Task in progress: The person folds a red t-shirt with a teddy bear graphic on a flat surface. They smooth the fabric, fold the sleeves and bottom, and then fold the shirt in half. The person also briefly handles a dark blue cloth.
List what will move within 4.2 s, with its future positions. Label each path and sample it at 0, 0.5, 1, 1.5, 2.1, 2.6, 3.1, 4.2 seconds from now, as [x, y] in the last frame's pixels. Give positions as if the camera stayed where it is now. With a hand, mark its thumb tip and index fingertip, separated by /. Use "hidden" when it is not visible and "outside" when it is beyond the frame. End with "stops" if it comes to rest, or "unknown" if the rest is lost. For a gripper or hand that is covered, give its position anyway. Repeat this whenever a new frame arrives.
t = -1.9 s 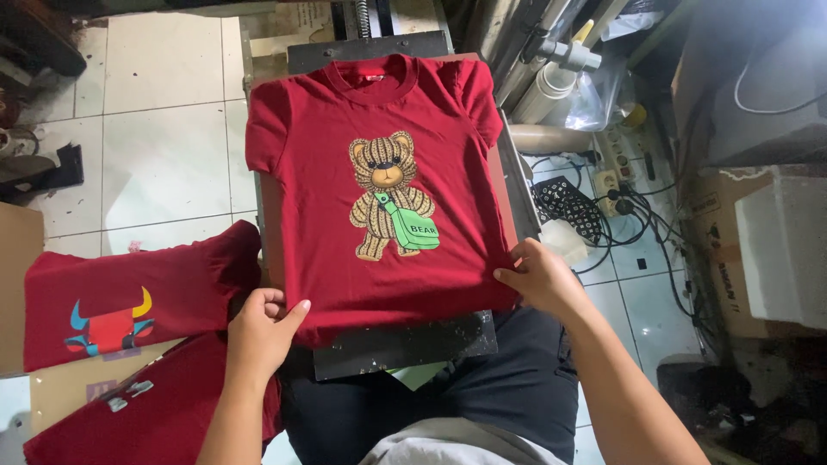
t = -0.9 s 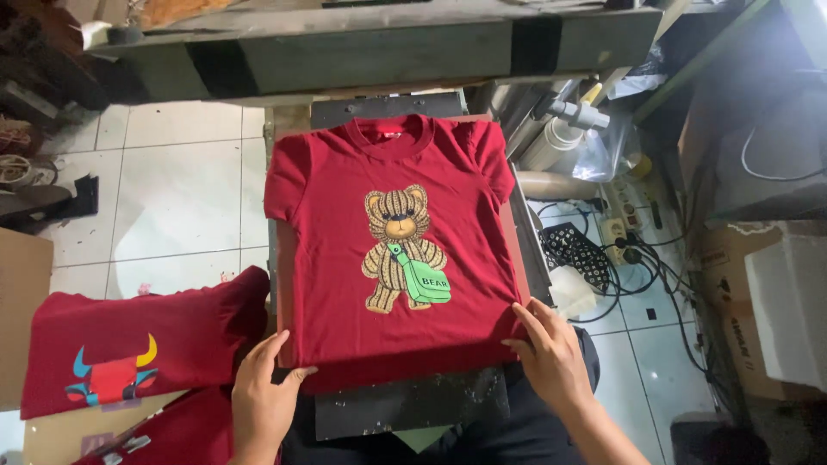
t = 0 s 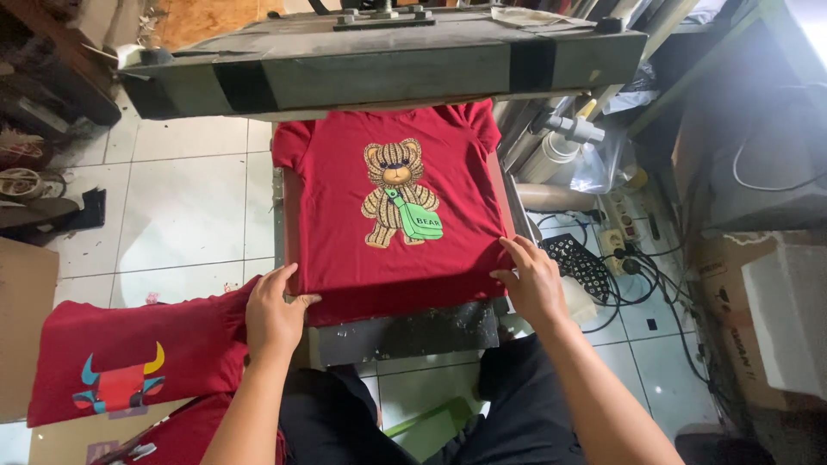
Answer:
red t-shirt with teddy bear graphic: [397, 200] [405, 215] [389, 210] outside stops
reddish heat press lower platen: [395, 194] [403, 200] [390, 199] [359, 10] stops
gray heat press upper plate with lever: [384, 45] [384, 45] [384, 45] [384, 45] outside outside outside [390, 140]
dark blue cloth: hidden hidden hidden outside outside outside outside [434, 229]
left hand: [319, 293]/[295, 266] [365, 273]/[366, 243] [378, 275]/[360, 242] [378, 239]/[370, 197] unknown
right hand: [492, 271]/[502, 238] [437, 265]/[435, 242] [441, 267]/[450, 234] [415, 229]/[410, 190] unknown

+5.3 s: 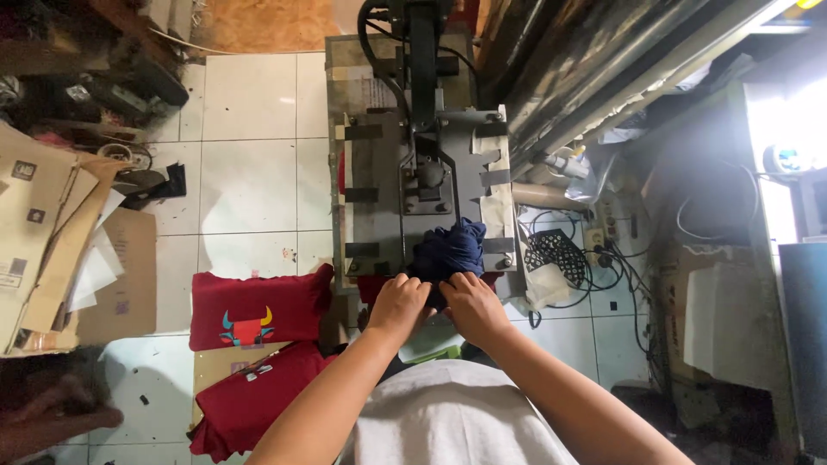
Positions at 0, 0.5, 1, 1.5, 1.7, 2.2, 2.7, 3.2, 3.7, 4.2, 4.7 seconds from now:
red t-shirt with teddy bear graphic: [371, 287] [371, 287] [371, 287] [371, 287] [371, 287] [371, 287] [371, 287] [371, 287] [371, 287] [429, 228] [425, 268]
reddish heat press lower platen: [430, 264] [430, 264] [430, 264] [430, 264] [430, 264] [430, 264] [430, 264] [430, 264] [430, 264] [431, 248] [428, 291]
gray heat press upper plate with lever: [426, 196] [424, 193] [423, 192] [421, 182] [427, 196] [425, 180] [428, 178] [427, 163] stops
dark blue cloth: [447, 251] [446, 253] [448, 259] [472, 191] [470, 135] [481, 63] [474, 46] [497, 9] hidden hidden hidden
left hand: [422, 303]/[425, 293] [420, 297]/[425, 292] [434, 319]/[429, 287] [454, 226]/[442, 184] [468, 102]/[443, 43] outside outside [407, 267]/[400, 238] [417, 282]/[417, 258] [374, 268]/[347, 262] [369, 312]/[361, 310]
right hand: [447, 314]/[442, 288] [444, 315]/[441, 287] [446, 320]/[445, 285] [487, 228]/[490, 177] [503, 111]/[515, 32] outside outside [492, 260]/[491, 237] [448, 287]/[450, 264] [487, 258]/[504, 263] [485, 295]/[502, 307]

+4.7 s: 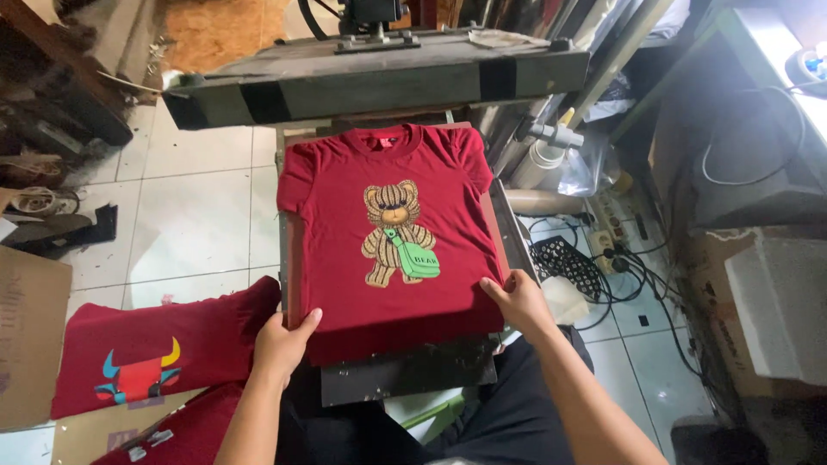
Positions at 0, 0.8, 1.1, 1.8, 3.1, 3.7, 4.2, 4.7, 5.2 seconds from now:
red t-shirt with teddy bear graphic: [394, 242] [400, 260] [400, 260] [400, 260] [399, 255] [417, 280] [413, 269] [407, 319] [406, 306]
left hand: [317, 312]/[308, 317] [391, 307]/[383, 278] [390, 340]/[370, 294] [368, 360]/[360, 303] [313, 275]/[304, 277] [269, 288]/[261, 290] [274, 306]/[248, 324] [311, 399]/[302, 385] [400, 296]/[395, 267]
right hand: [483, 280]/[509, 294] [404, 314]/[408, 280] [449, 322]/[459, 276] [470, 349]/[466, 288] [487, 260]/[490, 262] [554, 259]/[555, 252] [545, 276]/[577, 289] [521, 369]/[514, 362] [410, 302]/[405, 274]

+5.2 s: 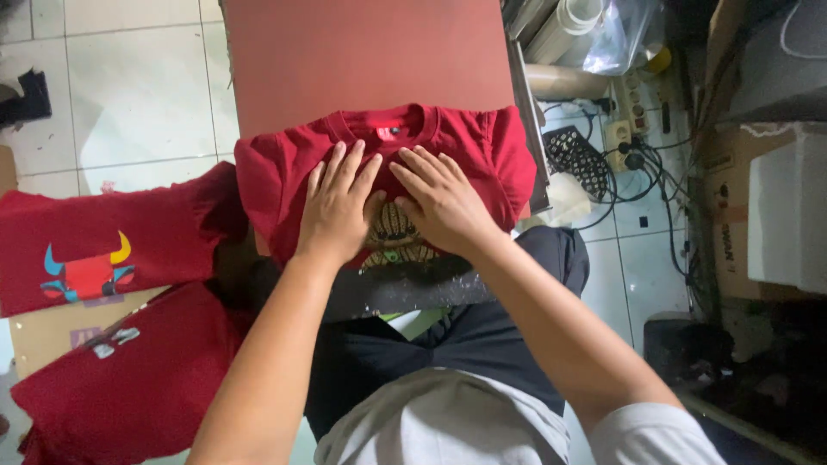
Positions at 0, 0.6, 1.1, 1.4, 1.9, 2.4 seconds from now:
left hand: [385, 193]/[378, 156] [370, 148]/[371, 126] [381, 143]/[377, 139] [381, 150]/[377, 145] [380, 159]/[372, 158] [376, 162]/[371, 157]
right hand: [397, 201]/[390, 165] [408, 151]/[416, 133] [407, 151]/[414, 135] [394, 162]/[399, 137] [397, 158]/[402, 135] [395, 144]/[398, 137]

